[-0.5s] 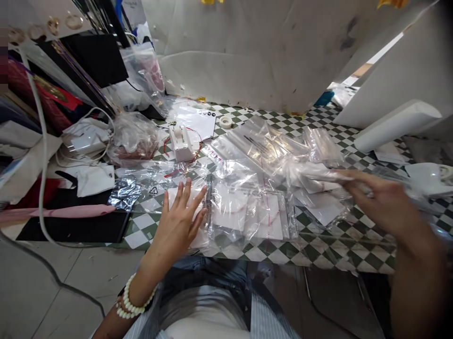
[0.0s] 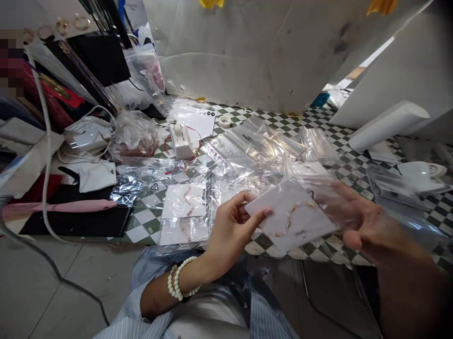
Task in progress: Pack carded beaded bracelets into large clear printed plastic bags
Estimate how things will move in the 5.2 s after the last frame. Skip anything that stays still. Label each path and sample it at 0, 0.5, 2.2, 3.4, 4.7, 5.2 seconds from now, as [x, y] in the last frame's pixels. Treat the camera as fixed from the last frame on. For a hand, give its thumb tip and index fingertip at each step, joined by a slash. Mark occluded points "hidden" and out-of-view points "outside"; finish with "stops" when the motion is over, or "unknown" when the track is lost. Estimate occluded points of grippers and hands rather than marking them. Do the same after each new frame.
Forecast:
large clear printed plastic bag: [212, 209] [213, 206] [210, 206] [217, 208] [219, 215] [218, 216]
beaded bracelet on white card: [292, 215] [344, 209] [186, 188] [192, 195] [191, 199] [191, 199]
beaded bracelet on white card: hidden hidden [304, 174] [304, 174] [297, 268] [274, 219]
left hand: [277, 206]/[262, 210] [265, 205]/[254, 185] [188, 189]/[185, 174] [194, 202]/[193, 181] [282, 259]/[281, 274] [257, 220]/[262, 208]
right hand: [336, 233]/[299, 184] [344, 188]/[344, 196] unknown

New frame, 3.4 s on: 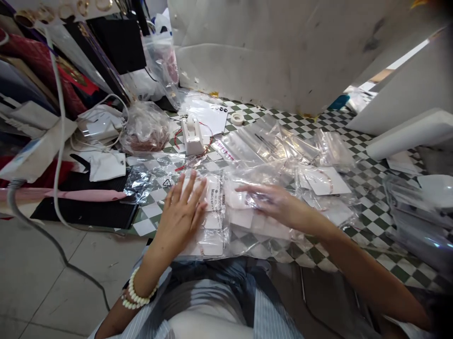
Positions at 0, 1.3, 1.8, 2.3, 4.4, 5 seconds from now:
large clear printed plastic bag: [226, 209] [231, 217] [229, 218] [225, 216] [218, 197] [243, 167]
beaded bracelet on white card: [209, 218] [209, 218] [209, 218] [209, 218] [193, 206] [241, 201]
beaded bracelet on white card: [202, 193] [201, 198] [201, 198] [201, 198] [191, 191] [224, 187]
beaded bracelet on white card: [326, 181] [309, 279] [285, 225] [272, 193] [187, 169] [200, 167]
left hand: [204, 201]/[203, 179] [298, 271]/[295, 286] [269, 225]/[276, 214] [274, 226]/[272, 235] [187, 189]/[185, 183] [214, 189]/[210, 179]

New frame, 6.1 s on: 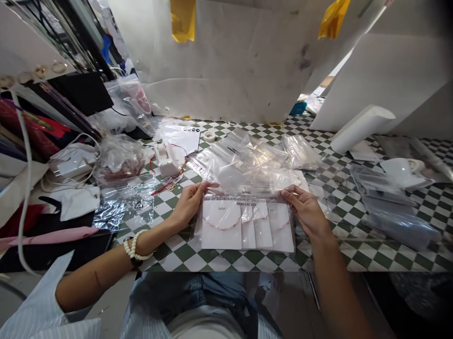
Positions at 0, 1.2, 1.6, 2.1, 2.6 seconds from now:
large clear printed plastic bag: [246, 202] [247, 220] [252, 211] [250, 199] [253, 195]
beaded bracelet on white card: [261, 225] [263, 235] [269, 225] [265, 207] [265, 203]
beaded bracelet on white card: [247, 225] [248, 235] [254, 224] [251, 206] [252, 201]
beaded bracelet on white card: [222, 224] [220, 229] [229, 222] [227, 201] [231, 196]
right hand: [282, 191]/[282, 193] [300, 199]/[297, 205] [287, 201]/[297, 193] [284, 203]/[294, 173] [284, 203]/[288, 188]

